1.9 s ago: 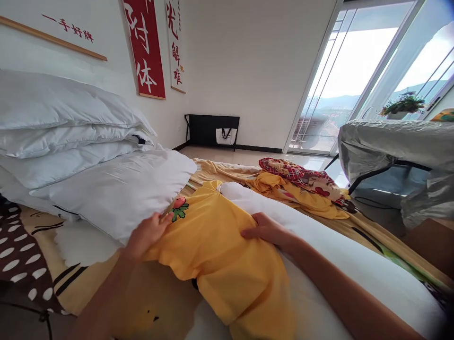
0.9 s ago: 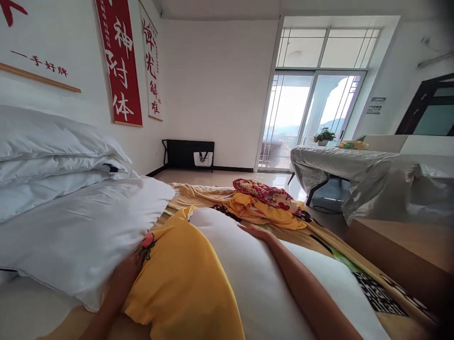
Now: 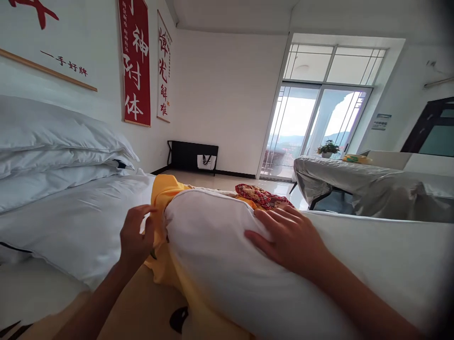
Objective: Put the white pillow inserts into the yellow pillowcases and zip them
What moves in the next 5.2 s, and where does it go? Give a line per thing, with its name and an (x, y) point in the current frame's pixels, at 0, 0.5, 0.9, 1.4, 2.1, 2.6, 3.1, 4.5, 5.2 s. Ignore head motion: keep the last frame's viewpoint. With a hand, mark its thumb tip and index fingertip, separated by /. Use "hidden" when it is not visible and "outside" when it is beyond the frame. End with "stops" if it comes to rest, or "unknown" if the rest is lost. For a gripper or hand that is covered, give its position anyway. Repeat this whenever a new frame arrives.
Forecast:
yellow pillowcase: (163, 227) (161, 242) (160, 248) (166, 251) (177, 215) (179, 213) (190, 220) (194, 218) (188, 206)
white pillow insert: (291, 269) (300, 276) (304, 277) (312, 281) (320, 280) (325, 289) (314, 281) (317, 273) (295, 257)
left hand: (151, 218)/(156, 210) (185, 198)/(182, 203) (181, 210)/(179, 206) (184, 195)/(186, 191) (218, 206)/(220, 200) (228, 203)/(227, 205) (245, 220)/(244, 216) (245, 260)/(246, 270) (213, 231)/(214, 226)
right hand: (247, 232)/(255, 222) (210, 216)/(213, 195) (202, 232)/(196, 215) (205, 229)/(199, 212) (216, 223)/(216, 222) (228, 240)/(225, 226) (235, 226)/(234, 222) (235, 180)/(234, 187) (227, 183)/(229, 190)

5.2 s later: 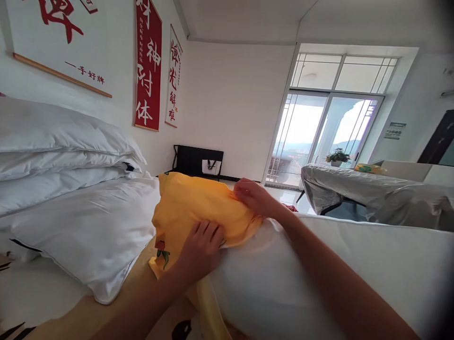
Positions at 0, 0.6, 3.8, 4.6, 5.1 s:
yellow pillowcase: (195, 212) (200, 227) (178, 251) (188, 242) (184, 242)
white pillow insert: (309, 274) (297, 259) (306, 276) (307, 282) (311, 285)
left hand: (220, 240)/(221, 235) (229, 260)/(234, 265) unknown
right hand: (236, 191)/(238, 198) (212, 183)/(212, 191) (183, 205)/(188, 216) (217, 191)/(222, 202) (201, 196)/(203, 200)

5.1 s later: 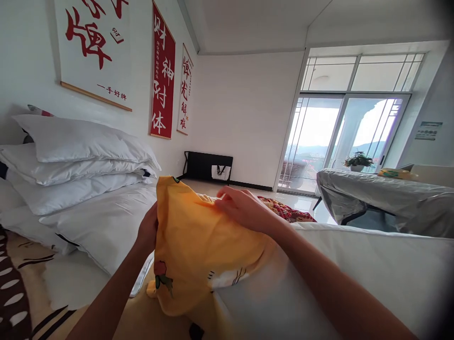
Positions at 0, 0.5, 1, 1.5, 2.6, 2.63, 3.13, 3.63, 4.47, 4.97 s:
yellow pillowcase: (202, 241) (197, 248) (200, 249) (207, 248) (202, 243) (203, 243) (193, 221) (185, 216) (183, 217) (184, 222)
white pillow insert: (323, 283) (317, 284) (321, 283) (330, 291) (335, 298) (332, 299) (322, 292) (295, 285) (277, 270) (290, 283)
left hand: (163, 206)/(166, 210) (182, 207)/(177, 202) (178, 198)/(175, 201) (180, 204)/(176, 206) (165, 196)/(163, 197) (164, 195)/(163, 197) (162, 174)/(158, 183) (155, 169)/(144, 177) (231, 218)/(236, 213) (252, 208)/(252, 209)
right hand: (217, 200)/(218, 204) (191, 197)/(190, 202) (185, 196)/(189, 203) (191, 205)/(194, 209) (248, 213)/(255, 219) (248, 212)/(258, 217) (270, 223)/(294, 226) (276, 195)/(287, 208) (270, 202)/(265, 203) (258, 241)/(252, 228)

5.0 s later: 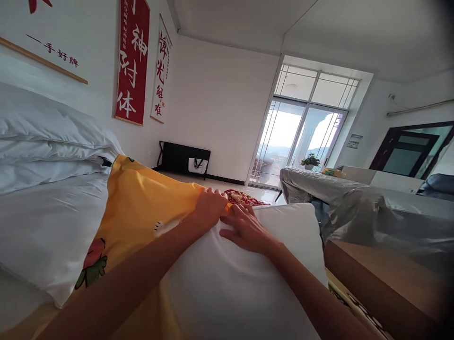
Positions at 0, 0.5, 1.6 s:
right hand: (220, 233)/(217, 220) (218, 222)/(216, 221) (219, 262)/(209, 254)

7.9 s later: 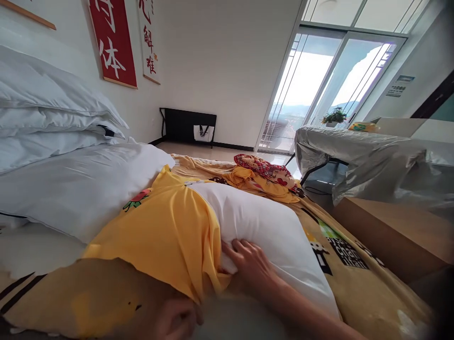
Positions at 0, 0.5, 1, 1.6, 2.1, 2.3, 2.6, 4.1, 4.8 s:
yellow pillowcase: hidden (162, 245) (179, 221) (180, 226) (173, 206) (169, 196) (165, 185) (195, 159) (201, 161)
white pillow insert: (259, 241) (257, 242) (257, 242) (257, 242) (252, 239) (252, 236) (270, 228) (294, 222) (291, 217)
right hand: (230, 268)/(218, 249) (207, 286)/(204, 269) (227, 277)/(219, 260) (243, 219)/(238, 204) (250, 200)/(254, 203) (259, 192)/(262, 195) (300, 170)/(298, 177) (253, 202)/(252, 190) (259, 183)/(263, 182)

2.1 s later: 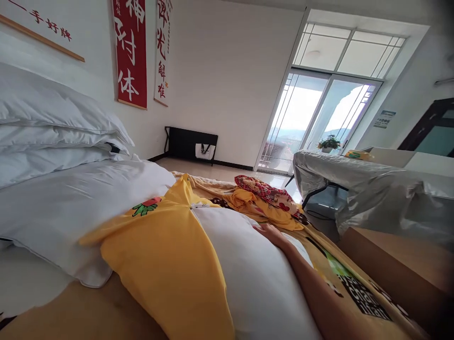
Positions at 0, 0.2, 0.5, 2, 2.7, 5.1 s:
yellow pillowcase: (173, 232) (170, 222) (167, 209) (200, 186) (205, 186) (217, 205)
white pillow insert: (255, 274) (256, 271) (278, 268) (304, 262) (299, 253) (211, 256)
right hand: (253, 228)/(256, 230) (263, 221)/(265, 223) (307, 205)/(305, 212) (259, 235)/(257, 220) (264, 213)/(267, 211) (261, 243)/(250, 226)

